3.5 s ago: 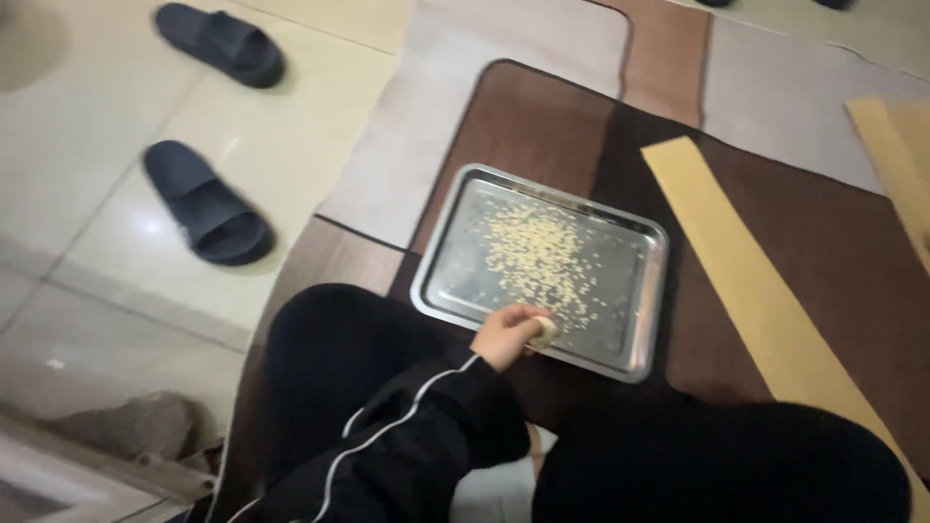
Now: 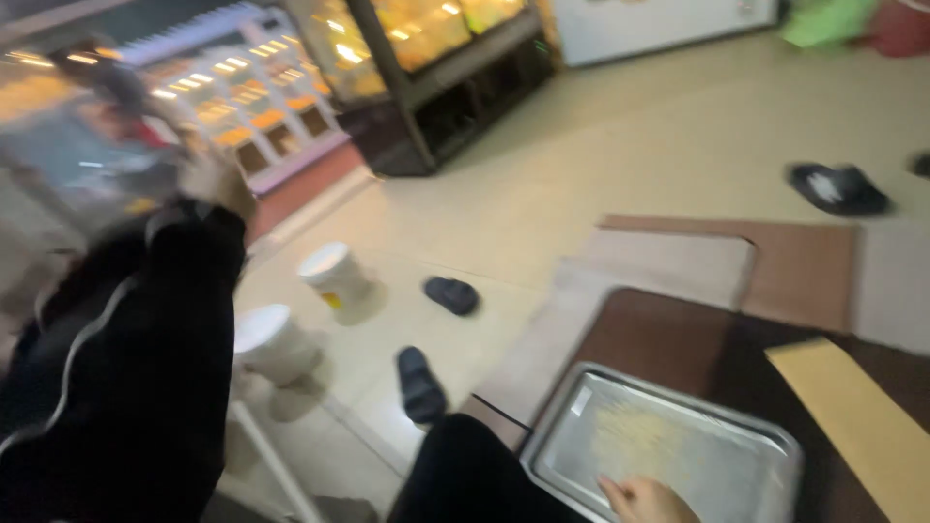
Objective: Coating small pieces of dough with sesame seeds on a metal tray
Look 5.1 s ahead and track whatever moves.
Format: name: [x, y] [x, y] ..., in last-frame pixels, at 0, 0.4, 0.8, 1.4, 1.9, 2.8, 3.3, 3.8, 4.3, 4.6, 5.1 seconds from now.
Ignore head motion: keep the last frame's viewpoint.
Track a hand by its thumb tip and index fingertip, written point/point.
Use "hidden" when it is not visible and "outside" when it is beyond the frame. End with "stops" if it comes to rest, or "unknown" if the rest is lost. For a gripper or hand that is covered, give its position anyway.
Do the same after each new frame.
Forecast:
left hand: [328, 360]/[343, 333] outside outside outside outside outside outside outside outside outside outside
right hand: [606, 487]/[623, 519] outside outside outside outside outside outside outside outside outside outside

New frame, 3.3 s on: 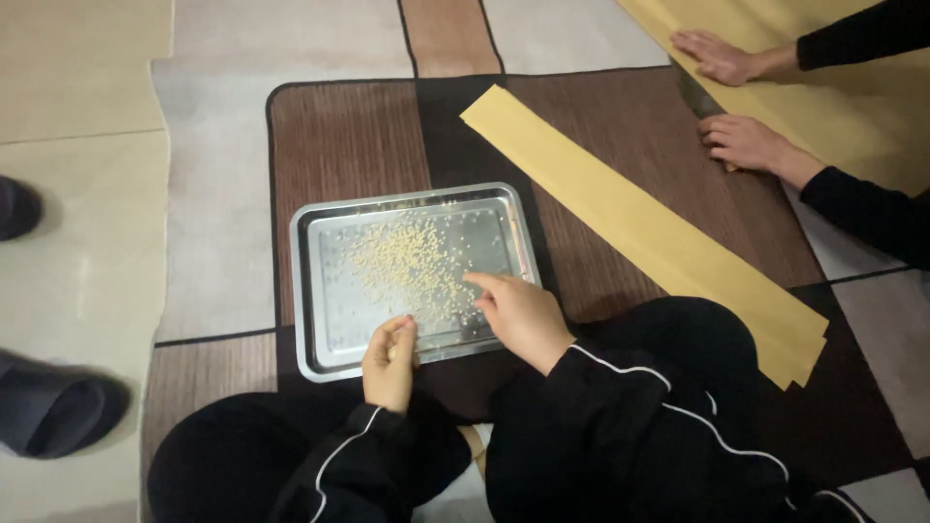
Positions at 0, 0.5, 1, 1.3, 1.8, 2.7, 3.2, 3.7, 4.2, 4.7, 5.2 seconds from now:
lump of pale dough: hidden [410, 358] [430, 334] [433, 332] [440, 336] [438, 336] [438, 336] [431, 337] [427, 339] hidden hidden
left hand: [409, 328]/[411, 326] [387, 324]/[414, 333] [420, 330]/[414, 315] [437, 333]/[424, 315] [443, 340]/[435, 321] [436, 331]/[424, 330] [448, 332]/[436, 328] [457, 329]/[453, 316] [451, 326]/[453, 322] [432, 327]/[444, 331] [435, 321]/[443, 327]
right hand: [481, 306]/[471, 290] [467, 320]/[486, 330] [455, 345]/[451, 338] [454, 337]/[454, 334] [451, 325]/[464, 332] [461, 330]/[451, 326] [453, 329]/[469, 332] [455, 308]/[473, 328] [451, 320]/[470, 333] [459, 327]/[457, 322] [456, 324]/[450, 319]

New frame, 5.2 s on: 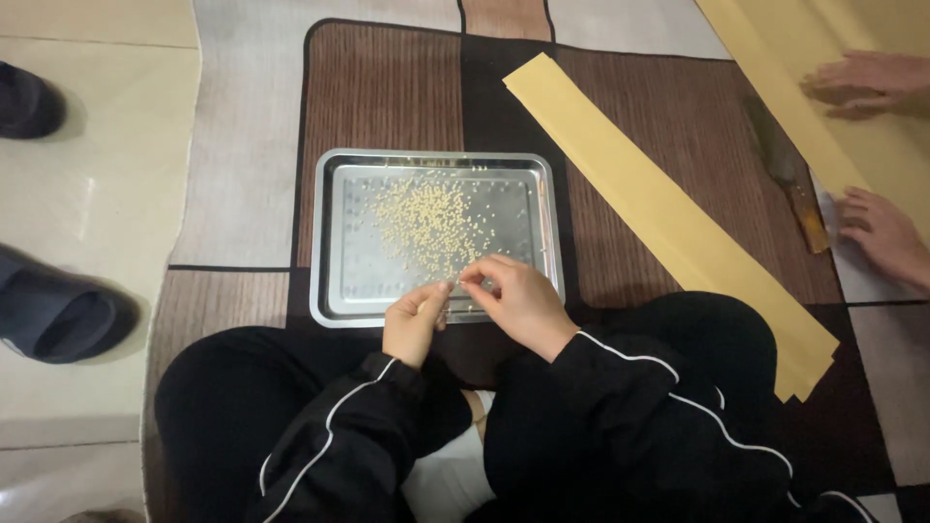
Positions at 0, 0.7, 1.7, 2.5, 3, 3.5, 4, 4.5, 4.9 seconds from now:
lump of pale dough: hidden hidden [418, 311] [427, 317] [433, 321] [424, 315] [448, 310] [456, 311] [451, 304]
left hand: [445, 287]/[452, 295] [452, 293]/[459, 304] [444, 291]/[443, 303] [438, 297]/[439, 288] [439, 296]/[439, 288] [430, 290]/[431, 280] [449, 302]/[454, 285] [456, 303]/[459, 290] [460, 304]/[458, 289]
right hand: [470, 293]/[465, 287] [465, 298]/[461, 294] [481, 287]/[487, 292] unknown

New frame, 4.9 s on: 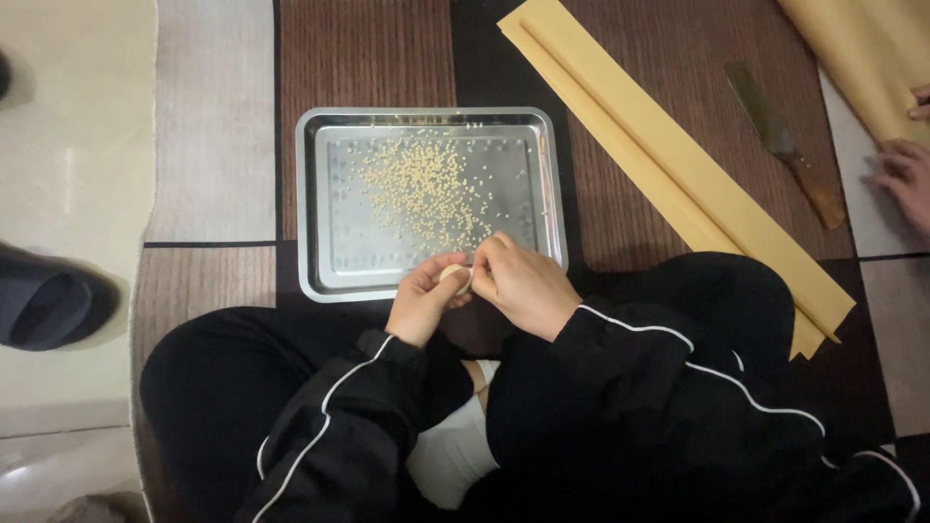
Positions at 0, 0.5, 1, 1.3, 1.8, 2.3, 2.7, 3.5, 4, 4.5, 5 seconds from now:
left hand: [465, 276]/[462, 261] [447, 261]/[445, 250] [464, 267]/[455, 249] [464, 268]/[457, 251] [457, 267]/[453, 252] [449, 257]/[452, 250] [449, 257]/[453, 251] [445, 255]/[449, 251] [464, 268]/[456, 256] [461, 266]/[456, 252] [450, 261]/[453, 251]
right hand: [477, 267]/[490, 275] [488, 265]/[483, 242] [479, 272]/[474, 265] [475, 265]/[480, 267] [479, 245]/[505, 269] [483, 242]/[489, 251] [475, 267]/[471, 264] [482, 255]/[472, 234] [479, 260]/[474, 258] [482, 240]/[494, 254] [475, 263]/[471, 248]

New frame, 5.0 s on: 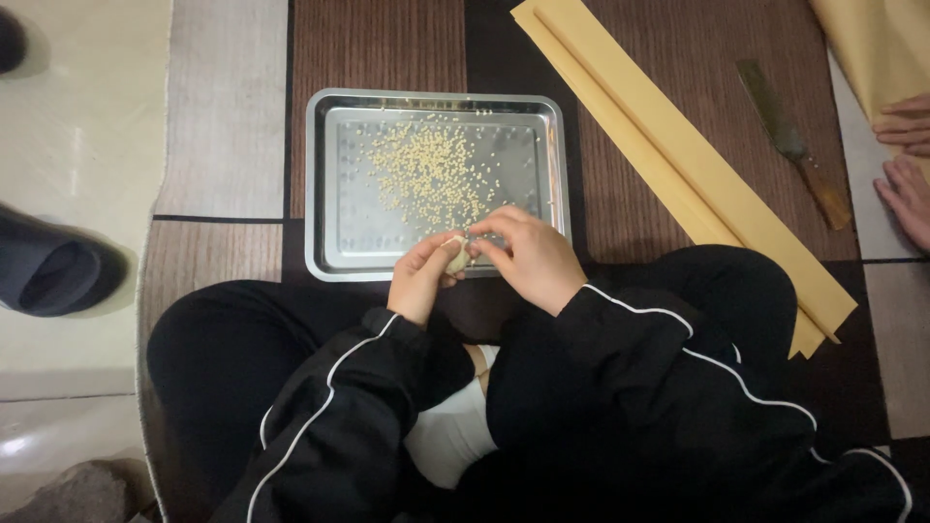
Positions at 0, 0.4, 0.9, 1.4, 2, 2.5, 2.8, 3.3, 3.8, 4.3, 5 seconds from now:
left hand: [455, 247]/[458, 237] [463, 247]/[466, 236] [465, 248]/[460, 224] [472, 251]/[472, 241] [468, 251]/[469, 244] [459, 246]/[462, 240] [459, 253]/[455, 233] [475, 258]/[471, 242] stops
right hand: [482, 248]/[478, 233] [486, 240]/[500, 252] [483, 246]/[478, 234] [492, 230]/[505, 247] [481, 247]/[480, 245] [486, 233]/[502, 247] [484, 246]/[477, 227] [485, 243]/[498, 250] [486, 242]/[481, 227] [493, 229]/[506, 247] [480, 253]/[484, 253]

